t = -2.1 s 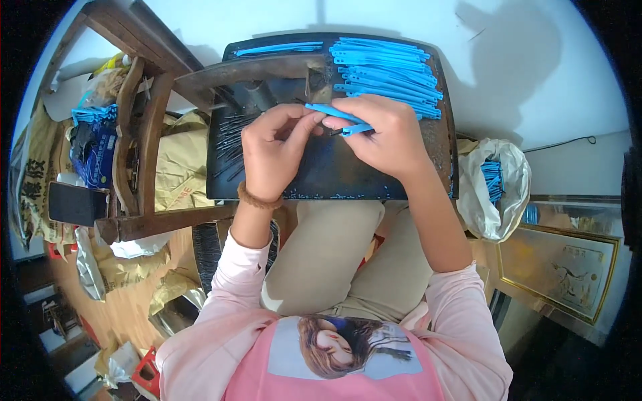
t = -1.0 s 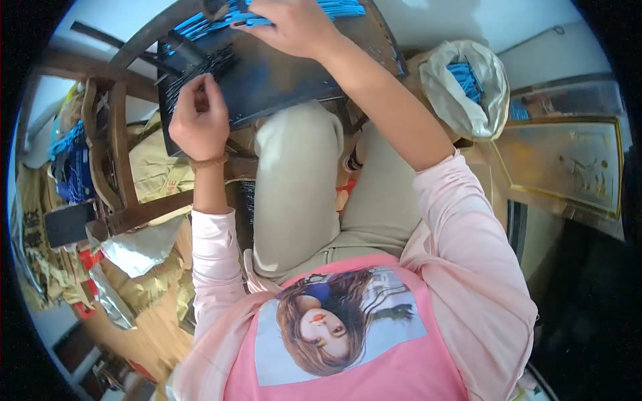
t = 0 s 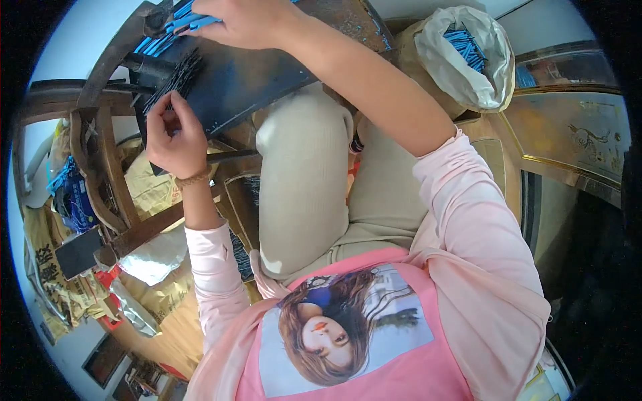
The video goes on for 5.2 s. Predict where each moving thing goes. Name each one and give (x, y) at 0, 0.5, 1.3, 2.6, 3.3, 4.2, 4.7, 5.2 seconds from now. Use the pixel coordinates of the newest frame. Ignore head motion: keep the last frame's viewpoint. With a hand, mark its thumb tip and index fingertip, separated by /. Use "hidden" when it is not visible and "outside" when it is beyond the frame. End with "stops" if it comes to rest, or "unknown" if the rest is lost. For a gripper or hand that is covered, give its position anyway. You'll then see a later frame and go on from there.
small bunch of blue and black plastic strips: (195, 20) (201, 19) (249, 17) (248, 29) (282, 79) stops
blue plastic strip: hidden hidden hidden hidden hidden (258, 23) (222, 20) (224, 7)
thin black plastic strip: hidden hidden hidden hidden hidden hidden (156, 40) (185, 24)
left hand: (177, 91)/(171, 93) (177, 95)/(172, 95) (186, 93)/(180, 94) (188, 93)/(181, 94) (184, 95)/(178, 94) (175, 93)/(169, 81) (166, 49)/(159, 44) (188, 32)/(181, 31)
right hand: (196, 32)/(207, 18) (185, 47)/(218, 22) (234, 27)/(251, 11) (240, 42)/(246, 26) (265, 32)/(260, 19) (267, 23)/(263, 18) (228, 22)/(215, 14) (213, 16)/(208, 5)

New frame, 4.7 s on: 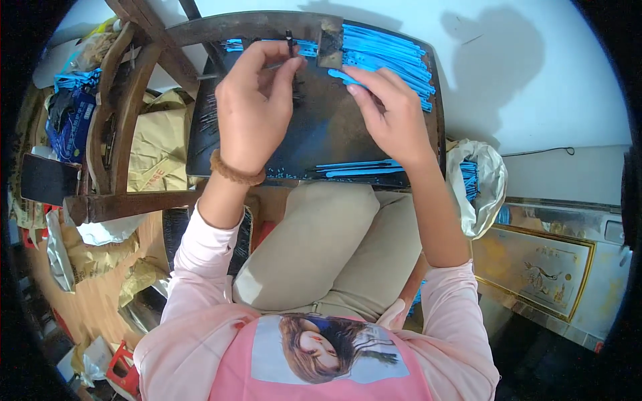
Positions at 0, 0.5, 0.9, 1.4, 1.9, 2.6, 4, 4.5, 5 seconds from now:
blue plastic strip: (350, 80) (358, 71) hidden hidden hidden hidden (375, 95) (358, 119) (359, 156)
thin black plastic strip: (291, 46) (323, 56) (330, 50) (332, 52) (332, 52) (335, 50) (370, 90) (353, 114) hidden
left hand: (293, 64)/(291, 53) (318, 66)/(314, 58) (321, 66)/(317, 57) (325, 68)/(320, 60) (323, 68)/(318, 61) (323, 68)/(321, 63) (278, 121)/(278, 109) (252, 138)/(254, 124) (251, 127)/(255, 112)
right hand: (354, 88)/(349, 71) (348, 71)/(349, 56) (346, 78)/(350, 76) (365, 73)/(362, 57) (358, 73)/(355, 63) (368, 71)/(364, 54) (360, 95)/(368, 93) (349, 127)/(350, 103) (362, 140)/(358, 123)

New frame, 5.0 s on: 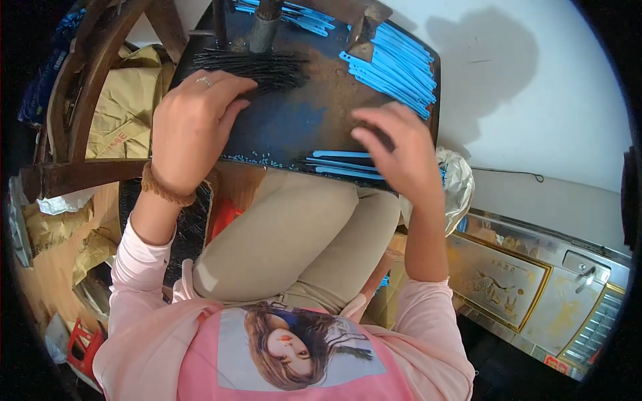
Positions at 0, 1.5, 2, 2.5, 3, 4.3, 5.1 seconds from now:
blue plastic strip: hidden (382, 93) (384, 76) (381, 66) hidden hidden hidden
thin black plastic strip: hidden (280, 26) (319, 26) (347, 34) (352, 36) stops
left hand: (239, 101)/(247, 85) (265, 45)/(270, 28) (306, 42)/(305, 26) (338, 46)/(331, 33) (337, 47)/(332, 38) (339, 49)/(341, 42) (341, 48)/(339, 41)
right hand: (356, 136)/(356, 119) (374, 88)/(374, 79) (377, 76)/(378, 63) (365, 70)/(367, 55) (363, 69)/(366, 56) (365, 66)/(370, 52) (370, 65)/(368, 45)

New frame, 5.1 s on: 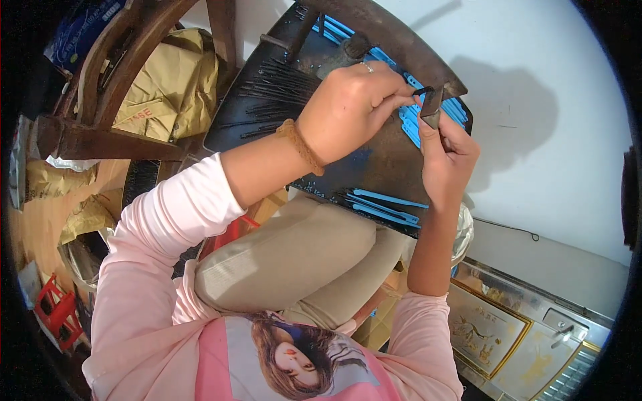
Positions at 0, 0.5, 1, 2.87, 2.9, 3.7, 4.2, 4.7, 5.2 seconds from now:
thin black plastic strip: (420, 92) (414, 89) (392, 109) hidden hidden hidden hidden hidden hidden
blue plastic strip: hidden hidden hidden (422, 147) (422, 147) (466, 178) (467, 188) stops
left hand: (404, 99)/(405, 92) (403, 100)/(398, 91) (396, 106)/(393, 95) (343, 144)/(354, 138) (343, 144)/(354, 138) (343, 146)/(356, 141) (344, 150)/(358, 145) (325, 134)/(338, 128) (305, 80)/(313, 64)
right hand: (421, 118)/(423, 99) (413, 113)/(412, 101) (405, 116)/(404, 107) (431, 165)/(437, 160) (432, 164)/(438, 159) (475, 181)/(476, 173) (464, 185)/(465, 179) (465, 187)/(470, 178) (458, 184)/(463, 174)

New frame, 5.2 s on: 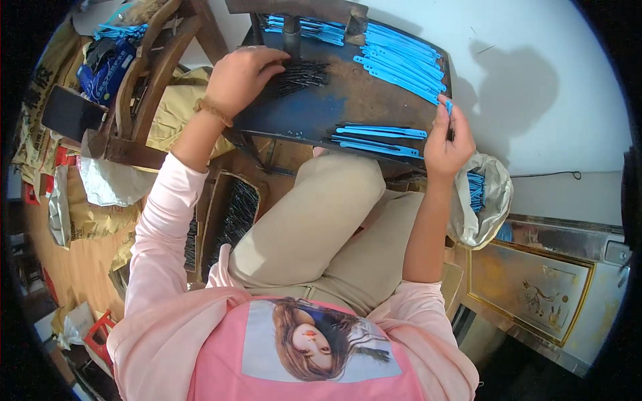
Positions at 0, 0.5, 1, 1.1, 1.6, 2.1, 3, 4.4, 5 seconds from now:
blue plastic strip: (448, 107) (449, 110) (411, 90) (395, 76) hidden hidden hidden hidden hidden
thin black plastic strip: hidden (284, 59) (316, 31) (325, 34) (350, 40) (353, 39) (353, 36) (354, 38) (348, 37)
left hand: (279, 66)/(281, 54) (279, 62)/(286, 54) (307, 42)/(307, 29) (323, 45)/(320, 36) (342, 49)/(339, 42) (347, 51)/(341, 43) (348, 48)/(342, 43) (348, 51)/(342, 47) (342, 51)/(337, 46)
right hand: (442, 106)/(443, 96) (443, 108)/(445, 98) (415, 99)/(410, 87) (400, 86)/(398, 76) (360, 51)/(360, 43) (366, 53)/(365, 45) (370, 52)/(367, 43) (370, 56)/(368, 48) (360, 59)/(358, 50)

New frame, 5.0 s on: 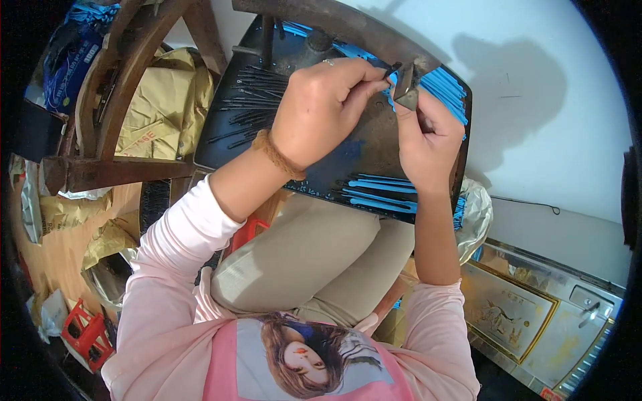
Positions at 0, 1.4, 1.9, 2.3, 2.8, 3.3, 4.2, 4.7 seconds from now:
blue plastic strip: hidden (415, 162) (404, 191) stops
thin black plastic strip: (391, 71) (404, 150) hidden hidden hidden hidden hidden hidden
blue plastic strip: hidden hidden hidden (420, 118) (401, 131) (402, 130) (483, 166) (433, 122)
thin black plastic strip: hidden hidden hidden hidden hidden hidden (294, 89) (378, 54)
left hand: (378, 87)/(375, 78) (343, 147)/(352, 137) (342, 149)/(351, 141) (344, 150)/(353, 142) (349, 153)/(342, 158) (344, 151)/(344, 142) (277, 100)/(287, 84) (361, 71)/(366, 53)
right hand: (394, 97)/(393, 84) (382, 151)/(392, 137) (398, 156)/(404, 144) (439, 150)/(448, 129) (434, 152)/(440, 133) (430, 146)/(435, 139) (502, 171)/(499, 149) (431, 131)/(427, 112)

